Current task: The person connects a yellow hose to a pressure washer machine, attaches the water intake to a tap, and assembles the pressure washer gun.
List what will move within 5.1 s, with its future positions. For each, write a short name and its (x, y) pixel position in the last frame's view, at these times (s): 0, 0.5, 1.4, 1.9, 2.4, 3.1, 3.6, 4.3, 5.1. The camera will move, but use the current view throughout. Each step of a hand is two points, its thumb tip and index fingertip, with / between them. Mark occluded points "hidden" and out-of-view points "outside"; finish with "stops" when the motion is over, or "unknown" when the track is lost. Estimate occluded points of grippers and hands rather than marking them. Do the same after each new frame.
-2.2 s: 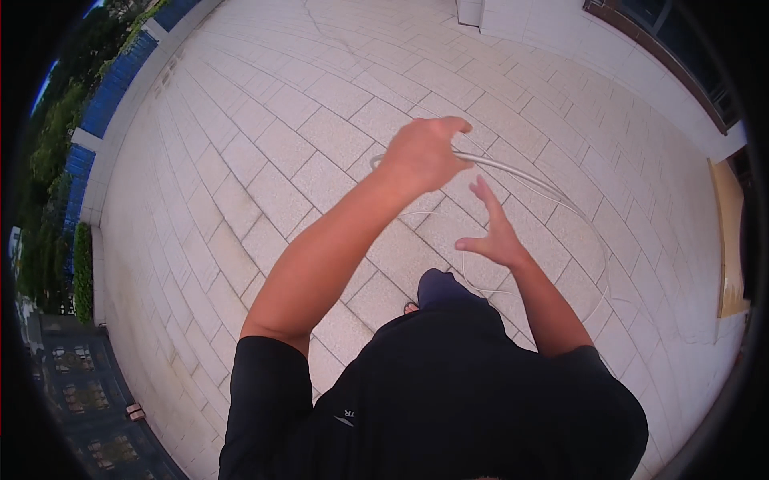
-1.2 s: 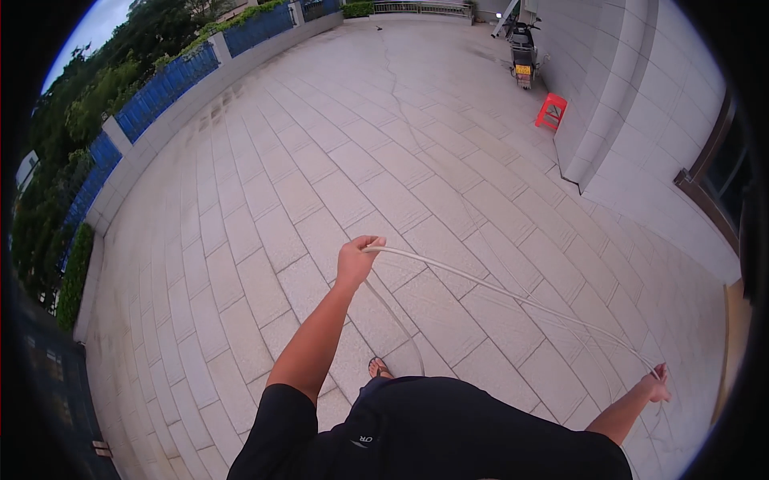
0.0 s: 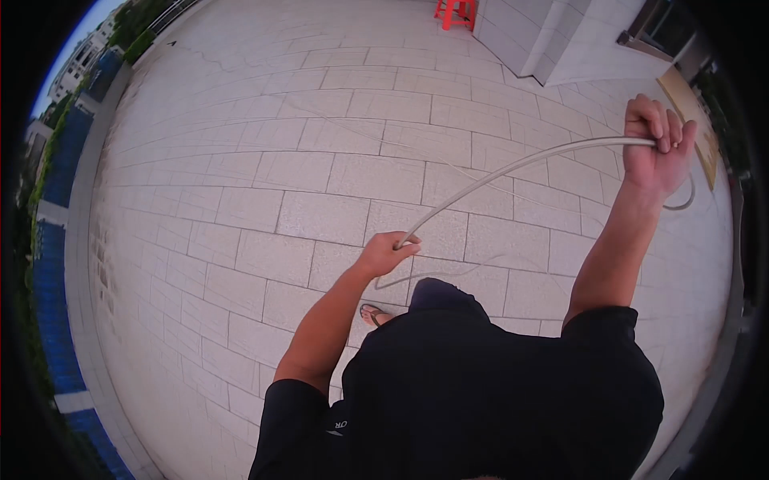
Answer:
long pale grey hose: (505, 170) (326, 104) (203, 54) (161, 39) (154, 55) (155, 52) (165, 49) (207, 89) (207, 89)
left hand: (405, 249)/(403, 238) (163, 89)/(163, 86) (192, 124)/(196, 121) (157, 42)/(159, 36) (143, 53)/(143, 51) (151, 68)/(156, 65) (151, 50)/(152, 51) (142, 50)/(143, 48) (144, 57)/(145, 57)
right hand: (673, 114)/(660, 141) (509, 177)/(492, 164) outside/(189, 5) (172, 81)/(183, 66) (155, 75)/(159, 77) (153, 42)/(150, 46) (178, 39)/(189, 34) (162, 37)/(168, 34) (179, 46)/(179, 46)

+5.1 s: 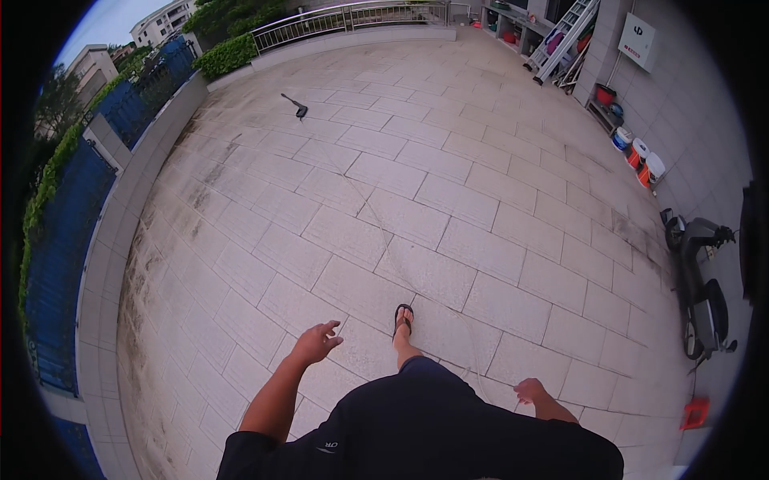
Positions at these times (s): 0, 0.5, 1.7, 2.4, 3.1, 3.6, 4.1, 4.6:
long pale grey hose: (396, 246) (396, 246) (396, 246) (396, 246) (276, 82) (287, 33) (317, 15) (356, 53)
black pressure washer spray gun: (298, 107) (298, 107) (298, 107) (298, 107) (290, 90) (288, 58) (303, 43) (322, 40)
left hand: (342, 341)/(337, 325) (327, 326)/(326, 329) (297, 120)/(301, 126) (304, 92)/(305, 102) (313, 80)/(317, 87) (319, 82)/(319, 89) (333, 84)/(333, 92) (364, 60)/(362, 65)
right hand: (512, 393)/(516, 396) (393, 186)/(395, 185) (338, 65)/(340, 67) (302, 117)/(306, 117) (290, 93)/(290, 95) (291, 59)/(292, 59) (311, 44)/(311, 44) (329, 40)/(330, 41)

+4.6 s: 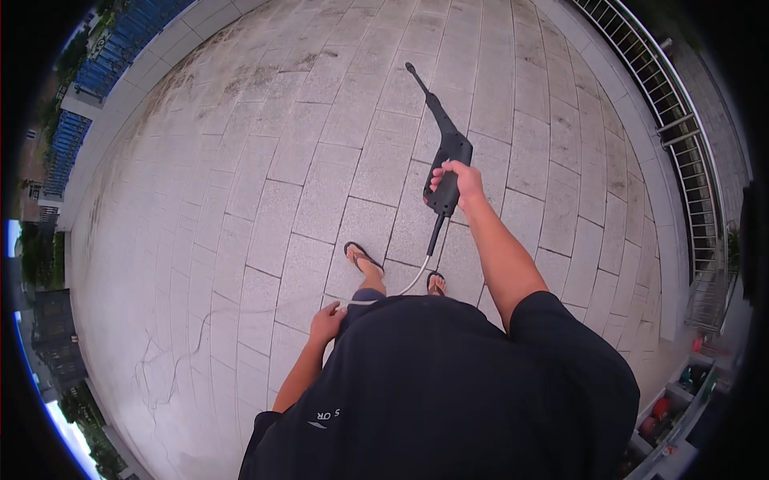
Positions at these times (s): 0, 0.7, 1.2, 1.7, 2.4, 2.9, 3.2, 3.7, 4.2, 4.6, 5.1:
long pale grey hose: (300, 306) (284, 392) (249, 428) (249, 428) (249, 428) hidden hidden hidden hidden hidden hidden
black pressure washer spray gun: (449, 136) (493, 170) (474, 234) (471, 226) (519, 285) (533, 407) (550, 439) (583, 438) (598, 441) (607, 460) (629, 449)
left hand: (344, 307)/(338, 302) (440, 314)/(440, 282) (417, 305)/(409, 277) (413, 286)/(426, 286) (417, 339)/(414, 329) (537, 372)/(521, 361) (564, 409)/(557, 410) (590, 412)/(587, 416) (604, 416)/(600, 418) (616, 440)/(611, 441) (634, 431)/(630, 432)
right hand: (445, 161)/(443, 165) (494, 212)/(477, 196) (471, 266)/(463, 256) (457, 271)/(453, 262) (514, 351)/(524, 348) (531, 460)/(537, 453) outside/(544, 479) (581, 472)/(585, 469) (596, 469)/(602, 465) outside (626, 472)/(629, 470)

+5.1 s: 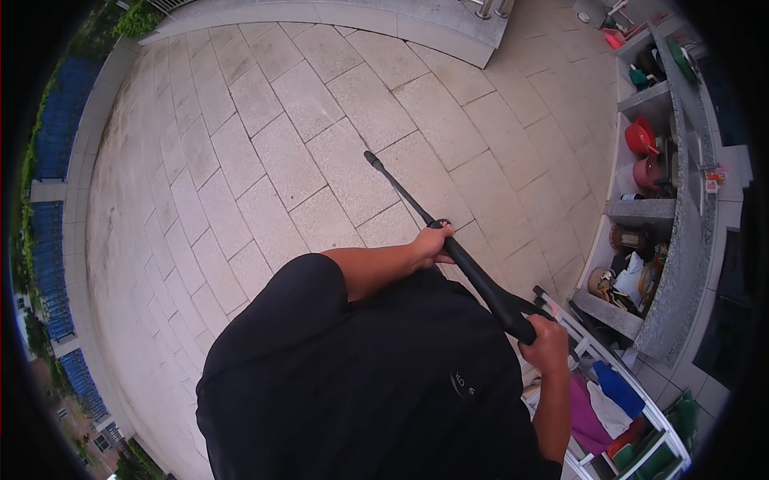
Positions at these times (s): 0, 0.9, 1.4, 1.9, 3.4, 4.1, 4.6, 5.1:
long pale grey hose: hidden (473, 431) (559, 220) (559, 213) stops
black pressure washer spray gun: (475, 274) (598, 184) (622, 146) (628, 123) (624, 112) stops
left hand: (454, 229)/(455, 235) (562, 155)/(562, 163) (594, 122)/(591, 128) (601, 103)/(600, 110) (598, 94)/(597, 101) stops
right hand: (526, 335)/(530, 327) (642, 216)/(646, 210) (660, 175)/(662, 168) (665, 147)/(663, 141) (664, 133)/(661, 130) stops

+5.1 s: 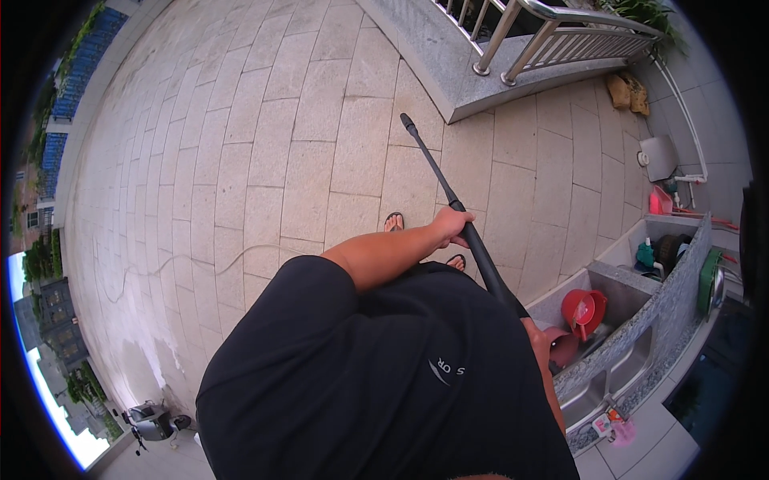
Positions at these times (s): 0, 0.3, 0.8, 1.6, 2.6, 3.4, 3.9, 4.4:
black pressure washer spray gun: (483, 258) (482, 263) (478, 266) (480, 267) (481, 267) (480, 265) (468, 252) (453, 244)
left hand: (473, 216)/(469, 222) (471, 220)/(466, 225) (468, 226)/(463, 233) (468, 223)/(464, 233) (469, 221)/(465, 228) (469, 221)/(464, 229) (453, 209)/(449, 214) (435, 200)/(434, 208)
right hand: (516, 330)/(519, 323) (515, 332)/(518, 326) (516, 336)/(518, 329) (519, 335)/(521, 328) (518, 334)/(521, 326) (517, 332)/(520, 325) (513, 316)/(516, 311) (499, 305)/(503, 298)

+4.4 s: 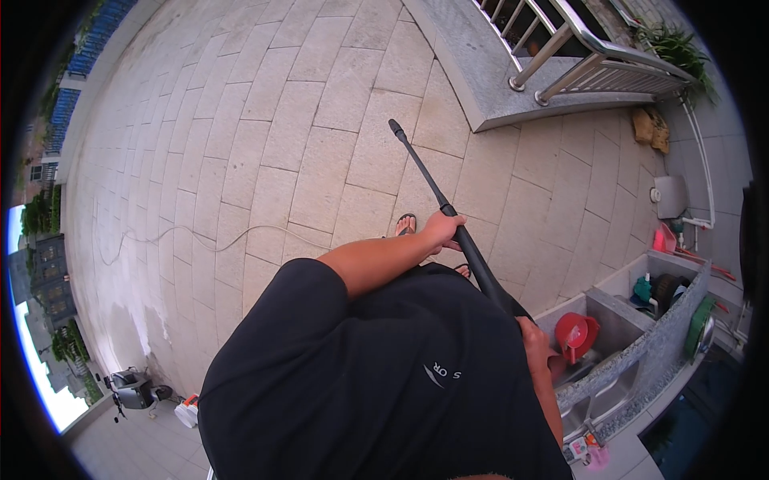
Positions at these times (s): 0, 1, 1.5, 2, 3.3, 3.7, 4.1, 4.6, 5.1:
long pale grey hose: (209, 240) (209, 240) (209, 240) (209, 240) (209, 240) (209, 240) (209, 240) (205, 209) (246, 175)
black pressure washer spray gun: (477, 263) (472, 251) (472, 248) (473, 245) (474, 231) (476, 214) (481, 195) (481, 148) (490, 126)
left hand: (464, 216)/(460, 223) (459, 204)/(456, 210) (459, 201)/(455, 208) (465, 198)/(460, 203) (469, 183)/(462, 185) (470, 168)/(464, 171) (474, 145)/(468, 151) (443, 155)/(433, 152) (341, 189)/(332, 192)
right hand: (513, 328)/(517, 322) (504, 319)/(510, 314) (502, 318)/(508, 310) (501, 318)/(506, 309) (493, 309)/(504, 304) (498, 300)/(510, 290) (508, 276)/(519, 264) (530, 230)/(535, 225) (537, 184)/(539, 173)

